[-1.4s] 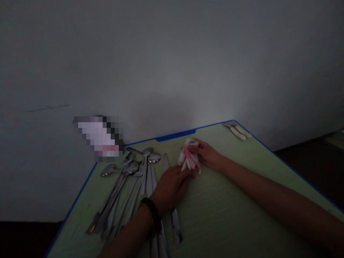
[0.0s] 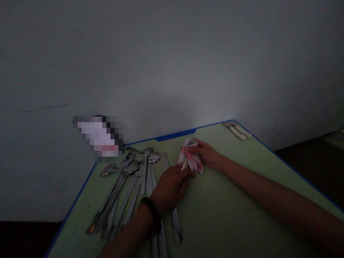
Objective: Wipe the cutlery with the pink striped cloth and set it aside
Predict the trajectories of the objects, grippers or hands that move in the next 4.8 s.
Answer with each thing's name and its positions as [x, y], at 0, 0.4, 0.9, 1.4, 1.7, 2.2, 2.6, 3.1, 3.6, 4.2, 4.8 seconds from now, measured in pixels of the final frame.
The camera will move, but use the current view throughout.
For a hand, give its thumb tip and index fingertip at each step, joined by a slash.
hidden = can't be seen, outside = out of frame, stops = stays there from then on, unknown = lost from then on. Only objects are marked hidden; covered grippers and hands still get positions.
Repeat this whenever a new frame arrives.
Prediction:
white-handled fork: [186, 162] [186, 162] [180, 161] [178, 155] [178, 152] [178, 150] [179, 148] [178, 147] [182, 152] [183, 155] [181, 160]
pink striped cloth: [190, 156] [190, 155] [187, 147] [190, 148] [188, 146] [189, 146] [190, 145] [191, 146] [190, 146] [189, 147] [188, 148]
left hand: [188, 179]/[193, 179] [188, 179]/[193, 178] [180, 166]/[181, 159] [173, 162]/[173, 157] [175, 161]/[174, 155] [172, 162]/[173, 153] [172, 160]/[173, 153] [167, 160]/[170, 153] [180, 165]/[180, 152] [183, 166]/[185, 166] [180, 167]/[178, 177]
right hand: [188, 149]/[187, 146] [188, 150]/[187, 146] [193, 142]/[191, 139] [197, 136]/[190, 139] [197, 148]/[193, 142] [192, 139]/[185, 139] [193, 138]/[184, 140] [194, 139]/[185, 140] [194, 137]/[187, 139] [193, 139]/[187, 140] [188, 149]/[187, 144]

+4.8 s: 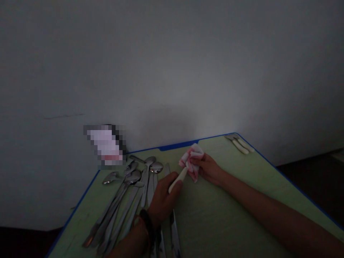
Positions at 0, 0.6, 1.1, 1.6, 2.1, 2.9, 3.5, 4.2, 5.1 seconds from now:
white-handled fork: [184, 173] [186, 177] [185, 175] [186, 172] [185, 169] [186, 171] [180, 164] [182, 165] [184, 167]
pink striped cloth: [191, 161] [192, 161] [191, 160] [191, 160] [195, 159] [193, 166] [191, 167] [189, 168] [191, 161]
left hand: [182, 180]/[180, 190] [189, 189]/[189, 192] [189, 186]/[190, 189] [188, 184]/[189, 192] [186, 179]/[184, 193] [188, 181]/[187, 191] [182, 175]/[184, 180] [183, 175]/[185, 181] [185, 177]/[186, 183]
right hand: [191, 161]/[190, 156] [191, 161]/[188, 158] [192, 158]/[188, 157] [194, 154]/[189, 154] [204, 145]/[192, 150] [195, 158]/[190, 160] [198, 163]/[191, 161] [196, 165]/[190, 162] [200, 154]/[195, 152]

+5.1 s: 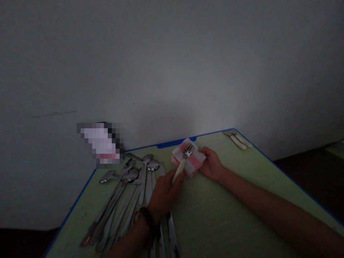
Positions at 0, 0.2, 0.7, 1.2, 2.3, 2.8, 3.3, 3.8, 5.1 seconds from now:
white-handled fork: [182, 163] [181, 162] [182, 163] [185, 172] [184, 169] [182, 167] [182, 167] [182, 168] [183, 169]
left hand: [183, 173]/[185, 179] [182, 173]/[182, 181] [185, 175]/[187, 178] [189, 180]/[190, 178] [185, 179]/[179, 195] [183, 175]/[184, 168] [182, 175]/[182, 163] [183, 176]/[184, 162] [185, 178]/[185, 162]
right hand: [199, 151]/[193, 149] [202, 146]/[195, 148] [193, 150]/[187, 153] [189, 155]/[186, 154] [189, 158]/[187, 155] [190, 159]/[188, 155] [189, 159]/[186, 155] [189, 159]/[186, 155] [193, 153]/[189, 151]

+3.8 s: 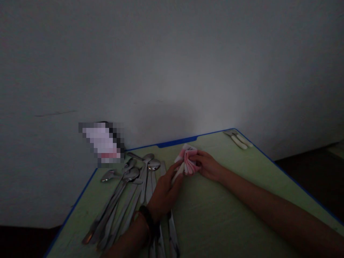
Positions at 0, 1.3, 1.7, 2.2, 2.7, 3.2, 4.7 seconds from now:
left hand: [183, 175]/[184, 162] [186, 177]/[186, 161] [181, 171]/[181, 161] [186, 176]/[185, 165] [183, 178]/[185, 168] [185, 179]/[186, 175] [187, 180]/[193, 178]
right hand: [190, 159]/[187, 154] [193, 152]/[189, 151] [194, 150]/[189, 152] [190, 155]/[184, 156] [192, 151]/[189, 151] stops

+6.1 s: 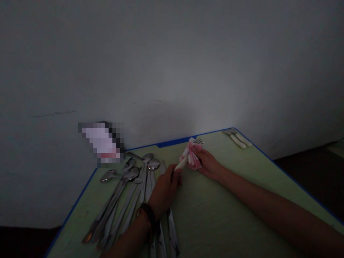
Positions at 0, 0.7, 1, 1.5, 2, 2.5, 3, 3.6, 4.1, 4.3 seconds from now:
white-handled fork: [185, 160] [184, 159] [185, 162] [188, 164] [187, 163] [187, 162] [190, 164] [186, 161] [184, 174] [186, 181]
pink striped cloth: [192, 155] [190, 156] [194, 154] [194, 154] [190, 158] [189, 158] [195, 150] [187, 157] [189, 178] [191, 182]
left hand: [180, 169]/[183, 173] [179, 169]/[179, 181] [180, 171]/[182, 186] [185, 176]/[184, 188] [184, 174]/[184, 183] [184, 173]/[186, 175] [188, 178]/[183, 192] [185, 173]/[184, 185] [174, 166]/[173, 176] [178, 169]/[178, 178]
right hand: [192, 148]/[189, 150] [192, 148]/[187, 150] [196, 146]/[192, 146] [196, 146]/[192, 148] [192, 148]/[187, 154] [191, 149]/[186, 157] [198, 142]/[195, 143] [192, 149]/[185, 154] [185, 173]/[186, 177] [184, 182]/[188, 186]

